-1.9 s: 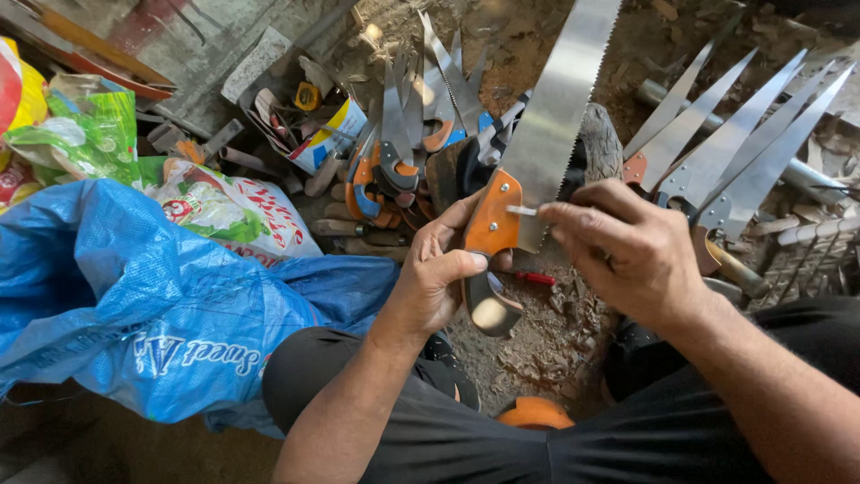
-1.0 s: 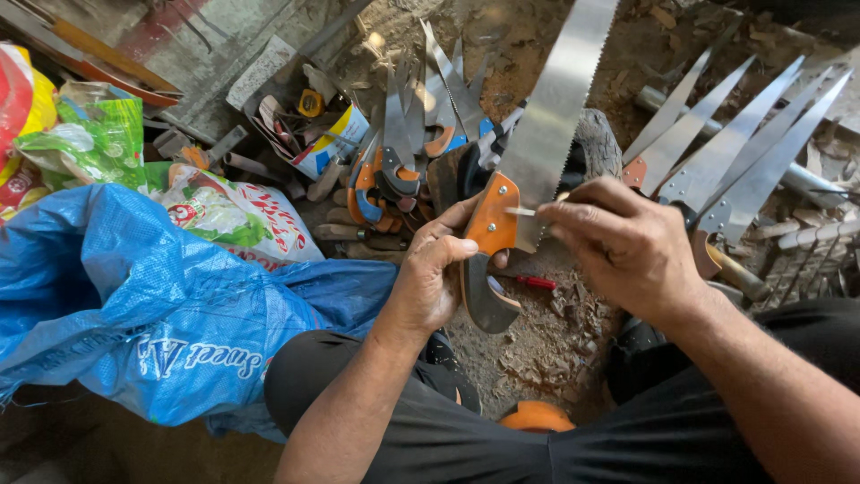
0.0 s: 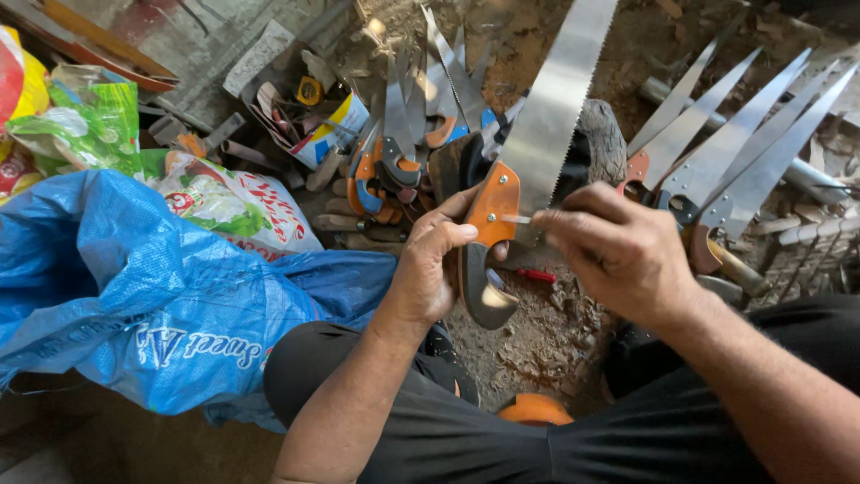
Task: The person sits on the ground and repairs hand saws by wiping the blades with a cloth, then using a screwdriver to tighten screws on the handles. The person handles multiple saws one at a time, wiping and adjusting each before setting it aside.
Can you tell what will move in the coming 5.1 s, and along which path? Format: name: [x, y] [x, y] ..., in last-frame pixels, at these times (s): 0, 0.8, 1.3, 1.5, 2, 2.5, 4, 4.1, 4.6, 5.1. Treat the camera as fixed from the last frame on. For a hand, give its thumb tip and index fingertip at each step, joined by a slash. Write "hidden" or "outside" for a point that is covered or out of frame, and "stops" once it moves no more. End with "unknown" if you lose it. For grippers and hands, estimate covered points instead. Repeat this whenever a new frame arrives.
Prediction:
hand saw with orange and dark grey handle: [544, 136] [555, 142] [549, 132] [554, 142] [577, 172] [544, 152] [502, 136] [505, 141] [501, 136] [498, 142]
small scraping knife: [535, 221] [530, 215] [646, 156] [642, 167] [636, 162] [604, 185] [539, 239] [540, 246] [533, 244] [522, 257]
left hand: [468, 232]/[503, 187] [437, 195]/[520, 196] [497, 221]/[495, 174] [487, 216]/[516, 182] [515, 283]/[578, 246] [503, 271]/[544, 235] [466, 233]/[510, 213] [474, 230]/[510, 230] [465, 227]/[511, 224] [463, 232]/[506, 226]
right hand: [553, 238]/[541, 221] [550, 237]/[531, 218] [622, 175]/[628, 155] [606, 186]/[606, 126] [590, 181]/[593, 180] [603, 193]/[603, 179] [549, 261]/[548, 243] [547, 263]/[546, 243] [543, 265]/[542, 249] [546, 263]/[524, 242]

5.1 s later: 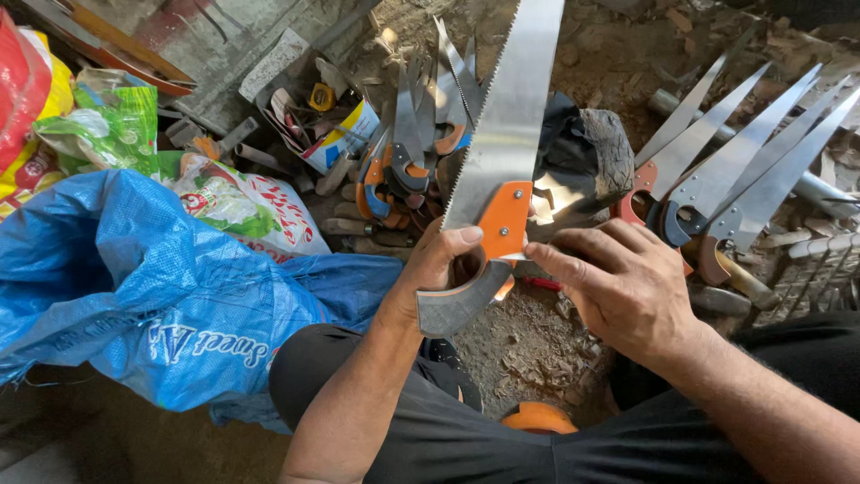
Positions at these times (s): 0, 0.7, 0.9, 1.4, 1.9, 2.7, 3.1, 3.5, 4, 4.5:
hand saw with orange and dark grey handle: [507, 141] [508, 137] [504, 133] [510, 142] [510, 125] [526, 137] [522, 139] [530, 133] [522, 127] [506, 134]
small scraping knife: [529, 257] [536, 236] [535, 232] [560, 211] [577, 200] [571, 204] [584, 192] [588, 193] [578, 186] [600, 160]
left hand: [471, 230]/[514, 225] [477, 229]/[524, 211] [479, 224]/[519, 243] [477, 244]/[515, 228] [507, 256]/[532, 213] [517, 264]/[533, 217] [514, 268]/[534, 225] [514, 247]/[532, 201] [516, 251]/[539, 210] [507, 263]/[536, 192]
right hand: [553, 263]/[532, 242] [561, 249]/[544, 230] [559, 246]/[541, 228] [585, 225]/[569, 202] [595, 217]/[587, 191] [594, 218]/[579, 200] [599, 205]/[592, 186] [601, 204]/[598, 178] [599, 200]/[589, 178] [614, 180]/[605, 162]

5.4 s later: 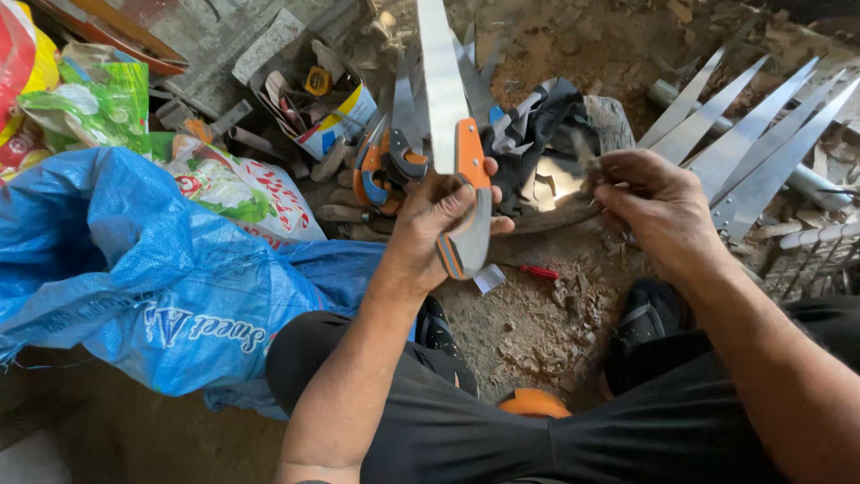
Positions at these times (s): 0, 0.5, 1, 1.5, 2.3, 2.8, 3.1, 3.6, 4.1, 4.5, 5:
hand saw with orange and dark grey handle: [447, 110] [407, 110] [411, 75] [420, 63] [629, 174] [476, 47] [618, 102] [626, 192] [459, 70] [459, 87] [476, 103]
small scraping knife: [591, 172] [549, 264] [508, 268] [530, 267] stops
black cloth with grey stripes: [537, 134] [537, 134] [537, 134] [522, 140] [719, 25] outside [538, 162] outside [577, 149] [515, 176] [519, 179]
left hand: [464, 189]/[477, 154] [429, 168]/[437, 130] [397, 156]/[401, 133] [383, 157]/[411, 148] [549, 243]/[564, 233] [415, 185]/[424, 179] [488, 198]/[503, 209] [484, 216]/[490, 235] [490, 195]/[518, 197] [483, 237]/[497, 224] [480, 241]/[518, 255]
right hand: [600, 186]/[595, 162] [565, 257]/[555, 262] [517, 293]/[528, 287] [502, 154]/[510, 136] [708, 15]/[744, 3] outside [587, 153]/[612, 118] outside [595, 132]/[593, 113] [488, 238]/[492, 198] [517, 205]/[520, 172]

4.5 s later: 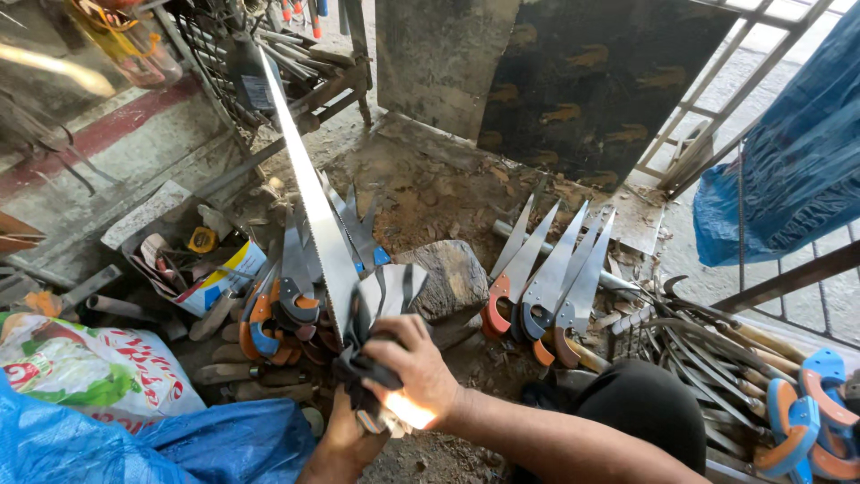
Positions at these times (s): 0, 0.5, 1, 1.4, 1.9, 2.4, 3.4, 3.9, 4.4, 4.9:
hand saw with orange and dark grey handle: [329, 249] [346, 260] [253, 253] [273, 253] [327, 280] [449, 328] [456, 297] [333, 331] [279, 253] [273, 276]
black cloth with grey stripes: [379, 329] [380, 334] [336, 411] [392, 333] [387, 340] [476, 269] [358, 352] [545, 193] [376, 299] [387, 308]
left hand: [372, 381]/[384, 363] [370, 385]/[408, 391] [311, 341]/[342, 334] [316, 340]/[351, 327] [348, 380]/[381, 411] [436, 435]/[461, 450] [367, 375]/[355, 358] [232, 403]/[208, 387] [210, 367]/[193, 362] [247, 346]/[246, 329]
right hand: [370, 386]/[367, 348] [389, 351]/[384, 323] [348, 430]/[339, 380] [388, 334]/[390, 299] [388, 334]/[391, 292] [484, 233]/[477, 219] [361, 372]/[346, 327] [547, 187]/[553, 181] [375, 314]/[377, 278] [375, 344]/[371, 297]

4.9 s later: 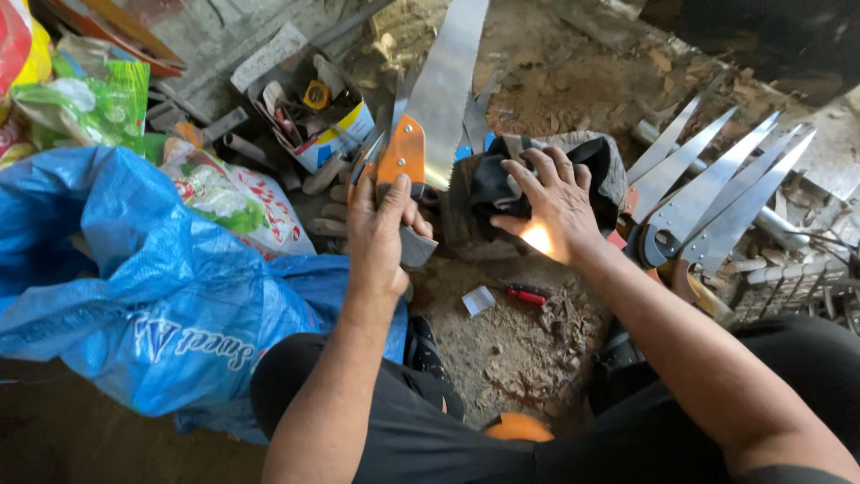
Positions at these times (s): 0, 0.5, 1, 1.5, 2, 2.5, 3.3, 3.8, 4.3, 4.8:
hand saw with orange and dark grey handle: [433, 114] [533, 83] [724, 144] [741, 185] [750, 183] [736, 225] [754, 244] [742, 242] stops
left hand: [403, 179]/[400, 164] [505, 189]/[508, 169] [508, 189]/[507, 174] [516, 195]/[515, 182] [511, 206]/[511, 191] [518, 207]/[515, 191] [524, 219]/[519, 196] [525, 223]/[520, 195] [524, 225]/[519, 191] [491, 216]/[483, 178]
right hand: [505, 217]/[513, 166] [500, 251]/[502, 195] [638, 222]/[658, 207] [677, 245]/[696, 245] [730, 246]/[736, 247] [656, 282]/[664, 280] [704, 307]/[713, 312] [678, 331]/[688, 336] [683, 342]/[696, 342] [699, 303]/[712, 298]

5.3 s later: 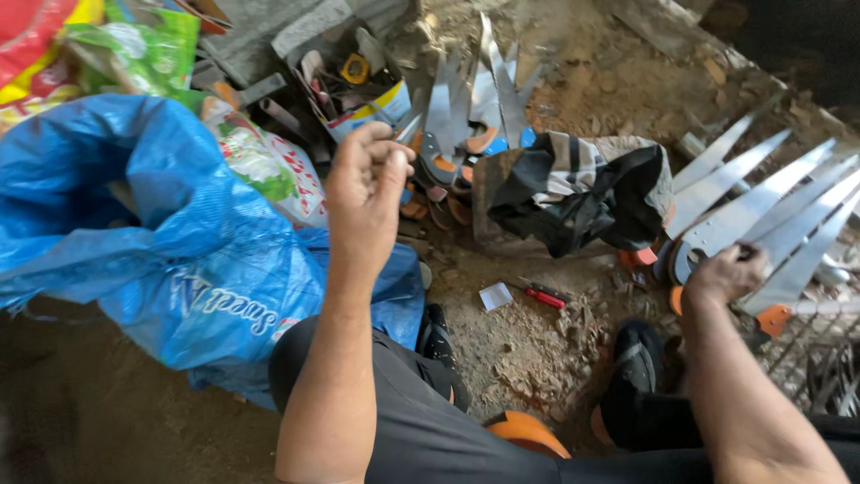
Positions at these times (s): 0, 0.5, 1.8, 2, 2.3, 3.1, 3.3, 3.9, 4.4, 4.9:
red-handled screwdriver: [537, 294] [537, 294] [540, 303] [536, 293] [535, 284] [624, 208] [620, 216] [608, 227] [624, 223] [623, 223]
hand saw with dark grey handle: [438, 124] [438, 124] [439, 145] [435, 132] [439, 126] [554, 46] [565, 61] [606, 86] [607, 98] [547, 91]
left hand: [401, 153]/[390, 129] [411, 163]/[414, 161] [440, 170]/[419, 164] [432, 164]/[415, 160] [426, 154]/[427, 154] [517, 118]/[520, 128] [540, 162]/[539, 151] [591, 177]/[585, 163] [592, 177]/[587, 130] [566, 167]/[571, 158]
right hand: [736, 249]/[742, 244] [654, 186]/[649, 172] [540, 292]/[529, 274] [541, 300]/[529, 278] [540, 292]/[536, 273] [640, 250]/[643, 216] [655, 252]/[659, 216] [658, 248]/[667, 211] [675, 241]/[686, 207] [653, 244]/[674, 203]

